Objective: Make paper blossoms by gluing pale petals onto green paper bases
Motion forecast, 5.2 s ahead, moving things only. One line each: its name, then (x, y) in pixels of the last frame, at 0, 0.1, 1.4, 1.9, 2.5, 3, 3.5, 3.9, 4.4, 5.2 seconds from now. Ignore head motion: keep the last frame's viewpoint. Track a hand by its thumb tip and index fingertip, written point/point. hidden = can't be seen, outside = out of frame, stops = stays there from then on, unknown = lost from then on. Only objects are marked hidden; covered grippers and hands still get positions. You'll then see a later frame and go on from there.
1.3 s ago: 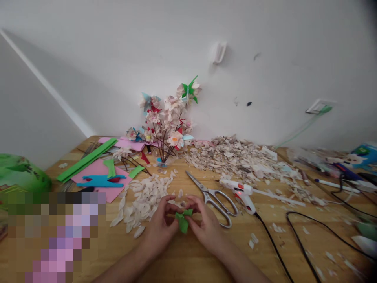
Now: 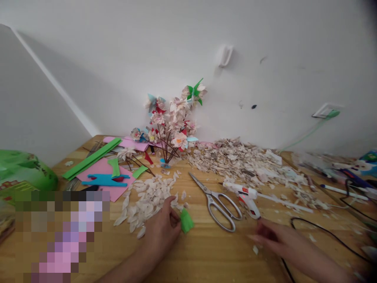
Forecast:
small green paper piece: (186, 221) (186, 221) (185, 219) (185, 219) (186, 222) (186, 222) (186, 222) (185, 214) (184, 211) (190, 219)
white hot glue gun: (244, 193) (244, 193) (207, 226) (206, 225) (211, 221) (212, 218) (223, 210) (232, 204) (245, 192) (241, 191)
left hand: (176, 223)/(176, 199) (176, 223)/(176, 199) (175, 223)/(175, 199) (174, 224)/(176, 200) (175, 224)/(176, 200) (176, 224)/(176, 201) (176, 223)/(176, 201) (177, 215)/(172, 195) (177, 211)/(170, 192) (184, 218)/(176, 194)

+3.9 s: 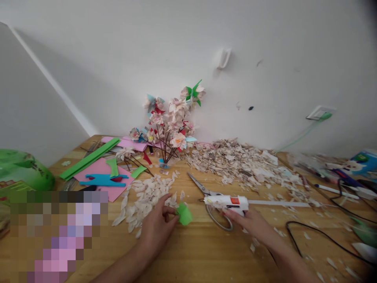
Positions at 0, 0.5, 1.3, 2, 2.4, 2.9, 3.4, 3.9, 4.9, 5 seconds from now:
small green paper piece: (184, 214) (183, 210) (189, 218) (189, 224) (189, 225) (188, 215) (187, 214) (187, 213) stops
white hot glue gun: (230, 203) (243, 192) (239, 191) stops
left hand: (176, 214)/(171, 195) (176, 211)/(169, 192) (183, 218)/(175, 193) (182, 226)/(178, 197) (184, 226)/(179, 198) (191, 229)/(178, 196) (190, 218)/(176, 198) (189, 218)/(175, 199) (188, 212)/(174, 195) (187, 211)/(174, 196)
right hand: (224, 209)/(221, 213) (236, 194)/(235, 198) (232, 228)/(232, 214) (196, 226)/(190, 208) (197, 224)/(195, 224) (194, 220)/(197, 217) (190, 220)/(200, 207) (190, 216)/(198, 205) (191, 213)/(196, 202) (191, 211)/(196, 202)

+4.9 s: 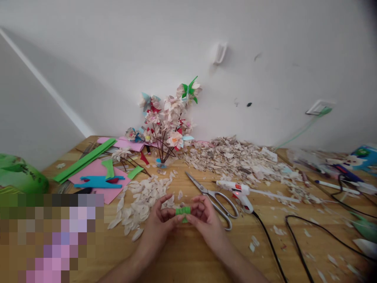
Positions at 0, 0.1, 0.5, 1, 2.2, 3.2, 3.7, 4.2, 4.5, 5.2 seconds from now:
small green paper piece: (183, 213) (183, 212) (184, 213) (186, 210) (187, 224) (179, 221) (176, 216) (177, 216) (177, 219) (175, 218)
white hot glue gun: (237, 190) (237, 190) (237, 190) (237, 190) (237, 190) (226, 210) (209, 215) (211, 212) (212, 212) (197, 220)
left hand: (184, 213)/(171, 196) (183, 212)/(171, 197) (182, 212)/(170, 198) (182, 209)/(170, 196) (183, 224)/(177, 200) (176, 218)/(176, 196) (167, 225)/(176, 210) (175, 250)/(187, 224) (164, 228)/(172, 204) (158, 230)/(174, 210)
right hand: (187, 215)/(193, 202) (187, 213)/(193, 202) (189, 211)/(196, 201) (191, 209)/(198, 203) (257, 221)/(262, 214) (222, 221)/(229, 228) (205, 228)/(202, 221) (207, 223)/(202, 214) (206, 224)/(202, 217) (194, 233)/(189, 222)

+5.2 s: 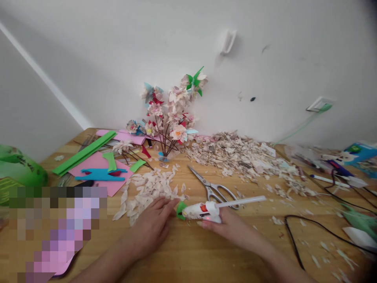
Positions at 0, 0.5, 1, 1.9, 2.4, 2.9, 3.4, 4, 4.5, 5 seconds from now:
white hot glue gun: (203, 211) (203, 212) (203, 208) (204, 204) (206, 204) (205, 205) (203, 206) (204, 203) (232, 197) (244, 192)
right hand: (200, 224)/(194, 214) (200, 225)/(194, 215) (201, 219)/(194, 210) (201, 213)/(201, 211) (203, 214)/(198, 207) unknown

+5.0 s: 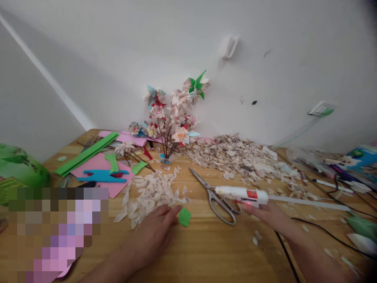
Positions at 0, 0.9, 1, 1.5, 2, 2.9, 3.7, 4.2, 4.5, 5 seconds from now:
white hot glue gun: (247, 196) (246, 188) stops
left hand: (167, 229)/(183, 208) (169, 224)/(182, 203) (169, 225)/(182, 202) (171, 227)/(186, 204) (173, 226)/(184, 202) (174, 225)/(186, 205) (175, 224)/(188, 204) (173, 223)/(183, 200) (170, 228)/(187, 211) (170, 228)/(188, 211)
right hand: (237, 203)/(234, 200) (253, 198)/(262, 201) (254, 207)/(268, 213) (192, 232)/(186, 233) (194, 229)/(190, 229) (191, 224)/(189, 222) (191, 224)/(185, 224) (190, 225)/(188, 216) (190, 225)/(187, 210) (189, 221)/(186, 205)

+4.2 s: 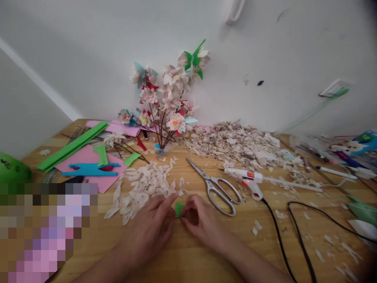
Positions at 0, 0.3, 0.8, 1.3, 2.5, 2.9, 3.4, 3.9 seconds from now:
left hand: (167, 218)/(178, 194) (165, 223)/(182, 205) (164, 223)/(183, 206) (163, 223)/(181, 202) (161, 222)/(181, 198) (161, 219)/(181, 201) (162, 220)/(183, 197) (160, 220)/(177, 194)
right hand: (186, 219)/(184, 210) (186, 219)/(183, 204) (185, 215)/(182, 199) (187, 216)/(183, 202) (184, 211)/(186, 199) (184, 211)/(186, 199) (186, 211)/(183, 200) (188, 214)/(181, 214)

